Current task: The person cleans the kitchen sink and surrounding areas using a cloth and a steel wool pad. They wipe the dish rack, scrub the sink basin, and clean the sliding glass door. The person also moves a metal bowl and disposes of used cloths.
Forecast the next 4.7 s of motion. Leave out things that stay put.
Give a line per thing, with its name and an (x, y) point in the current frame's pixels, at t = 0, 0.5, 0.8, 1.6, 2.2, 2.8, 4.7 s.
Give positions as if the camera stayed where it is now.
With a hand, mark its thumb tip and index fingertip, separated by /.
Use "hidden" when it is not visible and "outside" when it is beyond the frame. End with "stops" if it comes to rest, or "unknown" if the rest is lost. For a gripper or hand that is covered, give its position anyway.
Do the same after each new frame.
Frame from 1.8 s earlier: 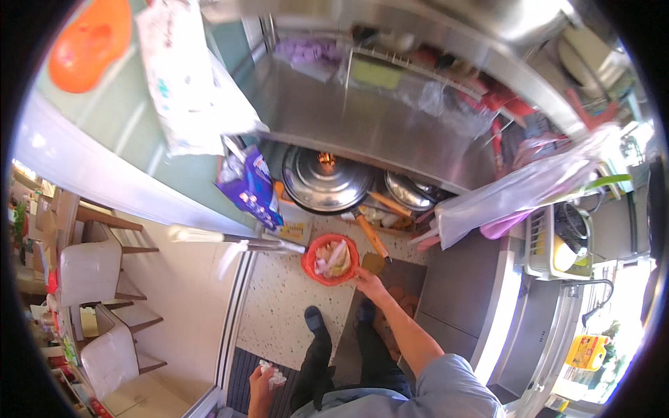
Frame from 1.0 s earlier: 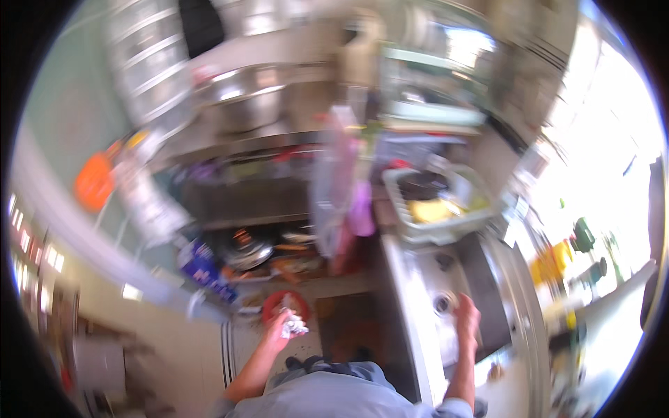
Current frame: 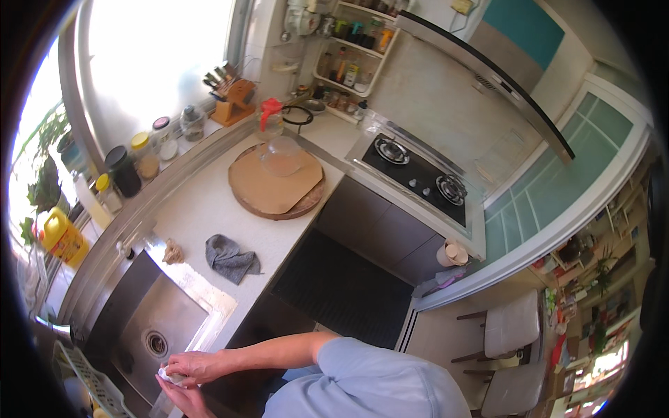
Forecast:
crumpled white cloth: (171, 376) (169, 342) (164, 323) (160, 316) (147, 328) (147, 347) outside
left hand: (159, 376)/(163, 364) (163, 352)/(161, 340) (159, 334)/(164, 323) (153, 338)/(152, 333) (138, 353)/(133, 342) (143, 378)/(139, 370) unknown
right hand: (188, 385)/(172, 375) (172, 340)/(161, 325) (171, 330)/(159, 314) (159, 298)/(156, 299) (151, 307)/(144, 305) (158, 342)/(154, 333) outside

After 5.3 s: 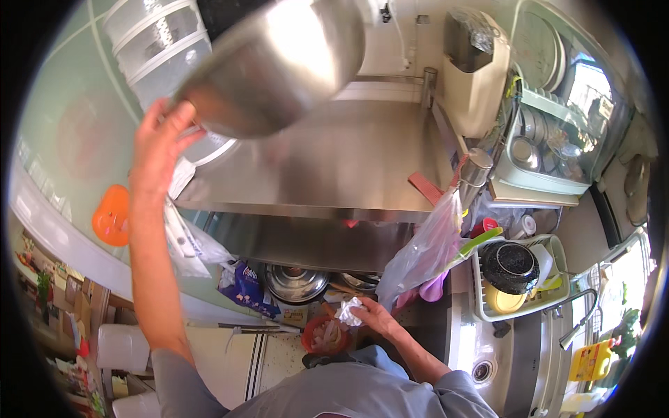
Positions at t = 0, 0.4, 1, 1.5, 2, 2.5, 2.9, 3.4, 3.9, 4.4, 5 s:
crumpled white cloth: (350, 311) (340, 311) (349, 126) (243, 171) (293, 129) (284, 168) (226, 181) (376, 192) (314, 199) (200, 206) (375, 328)
large stainless steel bowl: (270, 65) (176, 61) (109, 57) (60, 103) (92, 130) (174, 109) (217, 89) (282, 115) (322, 112) (330, 116) (330, 116)
left hand: (180, 110)/(182, 101) (68, 102)/(92, 79) unknown
right hand: (349, 311)/(347, 304) (343, 310)/(342, 300) (353, 127)/(349, 113) (255, 168)/(247, 161) (306, 131)/(307, 131) (285, 174)/(281, 169) (222, 196)/(216, 189) (385, 218)/(369, 194) (326, 226)/(306, 212) (214, 220)/(203, 210) (370, 328)/(371, 323)

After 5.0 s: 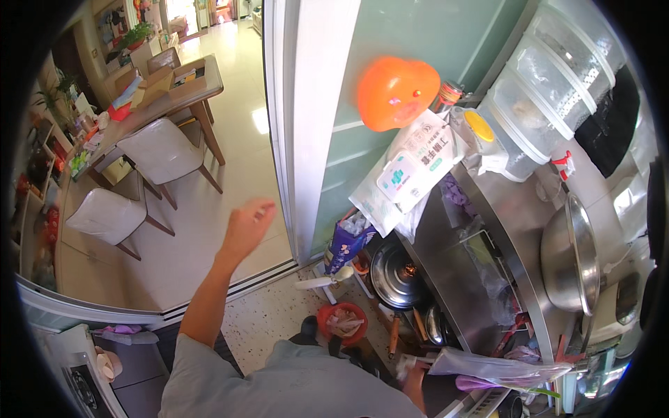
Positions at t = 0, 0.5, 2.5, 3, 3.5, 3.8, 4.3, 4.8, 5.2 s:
crumpled white cloth: (406, 366) (386, 390) outside (259, 413) (309, 397) (313, 390) (314, 389) (300, 399) (317, 386)
frosted glass sliding door: (314, 131) (314, 131) (314, 131) (314, 131) (314, 131) (314, 131) (314, 131) (314, 131) (282, 110)
left hand: (273, 210)/(272, 204) (270, 126)/(267, 110) (316, 63)/(319, 47) (285, 50)/(283, 32) (332, 98)/(344, 96) (322, 100)/(332, 97) (321, 98)/(326, 95) (302, 54)/(310, 33) (293, 55)/(285, 31)
right hand: (404, 363)/(406, 360) (387, 387)/(385, 384) outside (260, 409)/(263, 407) (311, 395)/(314, 391) (313, 387)/(318, 382) (316, 386)/(318, 383) (303, 391)/(301, 390) (320, 384)/(320, 381)

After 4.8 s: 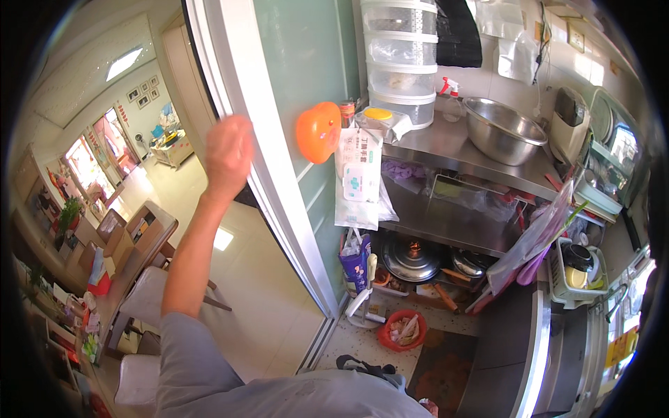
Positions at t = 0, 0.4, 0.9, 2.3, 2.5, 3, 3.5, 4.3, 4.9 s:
crumpled white cloth: (425, 404) (427, 380) (408, 380) (407, 365) (407, 373) (404, 380) (389, 386) (354, 397) (261, 403)
frosted glass sliding door: (267, 167) (257, 189) (242, 171) (147, 322) (152, 315) (143, 331) (97, 319) (113, 345) (126, 359)
left hand: (254, 143)/(251, 127) (243, 149)/(223, 138) (218, 174)/(202, 159) (99, 362)/(88, 346) (97, 362)/(89, 349) (104, 350)/(95, 333) (108, 350)/(101, 331) (109, 358)/(100, 337) outside
right hand: (422, 397)/(419, 398) (428, 376)/(426, 374) (406, 376)/(406, 372) (400, 358)/(398, 362) (404, 368)/(400, 369) (403, 374)/(397, 370) (369, 386)/(365, 384) (356, 398)/(349, 391) (256, 390)/(249, 397)

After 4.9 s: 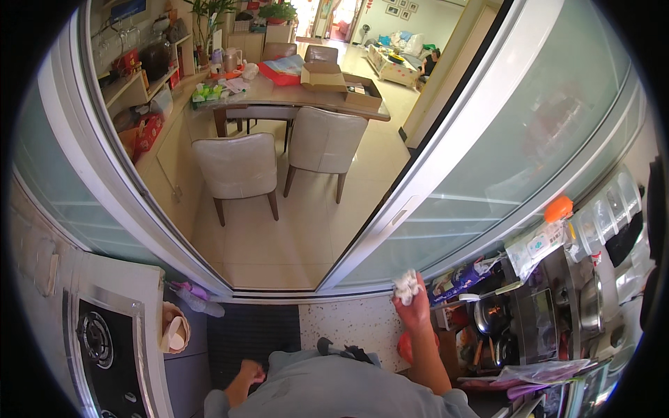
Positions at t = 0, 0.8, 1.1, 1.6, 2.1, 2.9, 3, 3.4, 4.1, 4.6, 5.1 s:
crumpled white cloth: (407, 286) (481, 329) (491, 412) outside outside outside outside outside outside outside outside
left hand: (261, 370)/(260, 373) (259, 317)/(260, 317) (281, 335)/(276, 334) (310, 335)/(306, 331) (402, 349)/(402, 348) (429, 351)/(427, 350) (435, 356)/(433, 355) (471, 380)/(469, 379) outside outside outside
right hand: (419, 275)/(406, 275) (479, 344)/(482, 326) (489, 417)/(494, 407) outside outside outside outside outside outside outside outside

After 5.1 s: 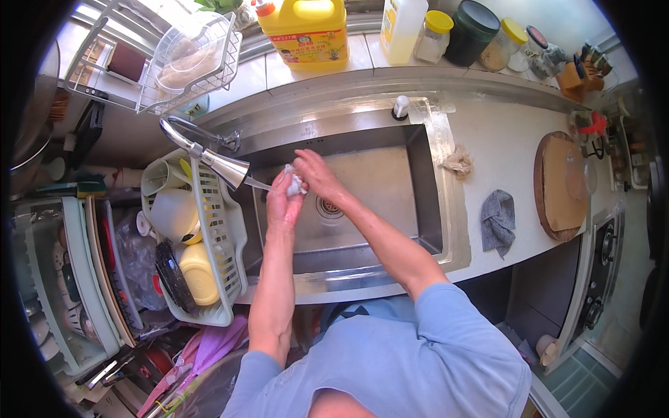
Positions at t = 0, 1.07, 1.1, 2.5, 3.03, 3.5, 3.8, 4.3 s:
crumpled white cloth: (295, 183) (315, 190) (317, 191) (297, 187) (286, 199) (293, 196) (297, 189) (297, 189)
left hand: (286, 173)/(290, 166) (289, 186)/(299, 186) (294, 188)/(303, 187) (292, 199)/(292, 188) (276, 197)/(276, 203) (273, 203)/(273, 203) (280, 197)/(293, 191) (274, 194)/(287, 187)
right hand: (301, 165)/(300, 153) (326, 178)/(322, 182) (325, 179)/(320, 182) (305, 186)/(290, 175) (325, 177)/(319, 170) (304, 188)/(299, 181) (280, 205)/(281, 201) (276, 208)/(280, 195)

